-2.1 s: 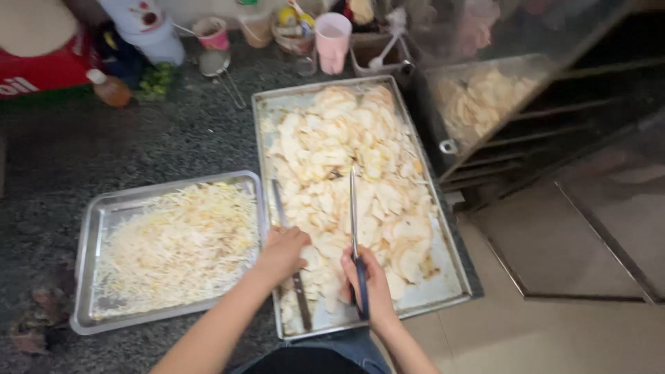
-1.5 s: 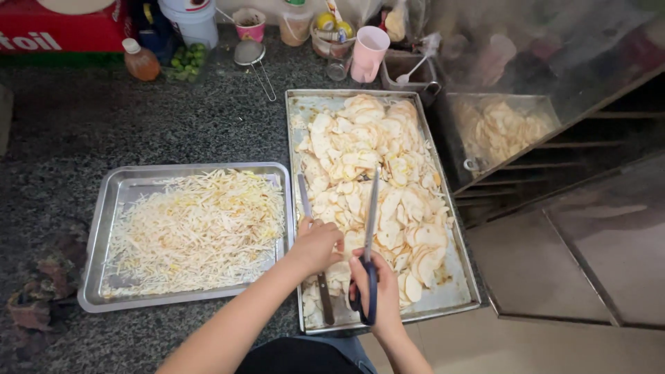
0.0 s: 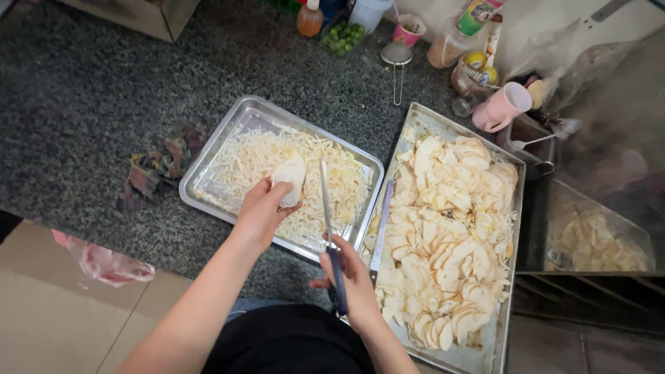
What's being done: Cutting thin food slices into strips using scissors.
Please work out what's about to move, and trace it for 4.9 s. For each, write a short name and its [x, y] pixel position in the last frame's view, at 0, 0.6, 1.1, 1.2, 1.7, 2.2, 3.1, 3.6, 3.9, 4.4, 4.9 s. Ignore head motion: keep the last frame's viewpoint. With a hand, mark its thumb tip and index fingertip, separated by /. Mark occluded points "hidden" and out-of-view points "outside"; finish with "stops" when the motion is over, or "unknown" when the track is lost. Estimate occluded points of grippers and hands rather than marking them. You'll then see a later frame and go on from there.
scissors with dark blue handles: [331, 242] [323, 242] [322, 243] [321, 243] [317, 241] [316, 243] [313, 244] stops
small stack of pale food slices: [290, 179] [291, 186] [292, 186] [290, 186] [289, 188] stops
right hand: [324, 257]/[328, 237] [318, 257]/[316, 239] [315, 257]/[314, 242] [316, 256]/[314, 243] [315, 254]/[309, 241] [310, 255]/[308, 244] [307, 257]/[305, 248] [306, 255]/[302, 248] [306, 254]/[303, 248] [303, 257]/[300, 248] [302, 257]/[302, 250]

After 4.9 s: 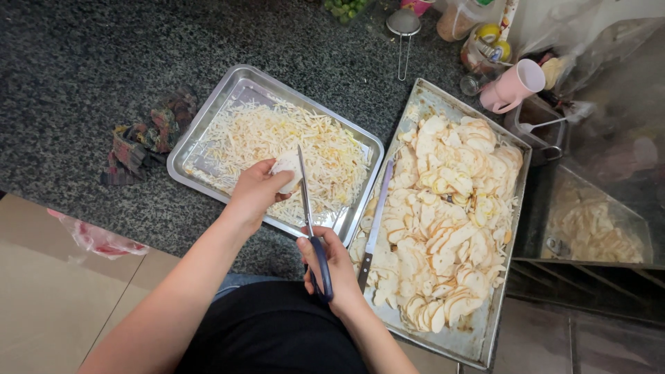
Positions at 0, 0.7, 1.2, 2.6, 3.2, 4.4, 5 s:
left hand: [287, 176]/[288, 166] [280, 173]/[278, 161] [279, 170]/[274, 158] [283, 169]/[278, 159] [292, 175]/[282, 161] [289, 169]/[275, 159] [290, 172]/[275, 163]
right hand: [302, 240]/[302, 232] [301, 241]/[297, 230] [298, 243]/[295, 232] [300, 233]/[294, 231] [304, 227]/[299, 229] [299, 234]/[301, 232] [298, 233]/[299, 231]

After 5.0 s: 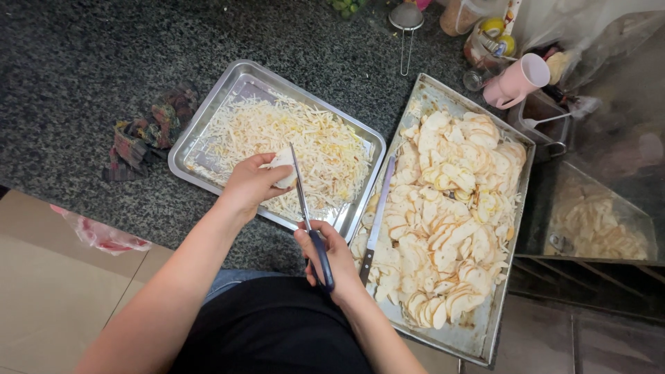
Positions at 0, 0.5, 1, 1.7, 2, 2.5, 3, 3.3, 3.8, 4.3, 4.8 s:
small stack of pale food slices: [283, 166] [278, 161] [278, 163] [284, 173] [284, 171] [274, 164] [276, 164] [283, 174] [281, 173] [269, 158] [271, 161]
left hand: [291, 169]/[277, 160] [274, 153]/[270, 154] [278, 153]/[274, 155] [286, 161]/[284, 164] [284, 158]/[283, 163] [275, 149]/[273, 155] [278, 149]/[275, 156] [286, 158]/[283, 165] [285, 159]/[282, 165] [272, 141]/[270, 149] [274, 143]/[271, 151]

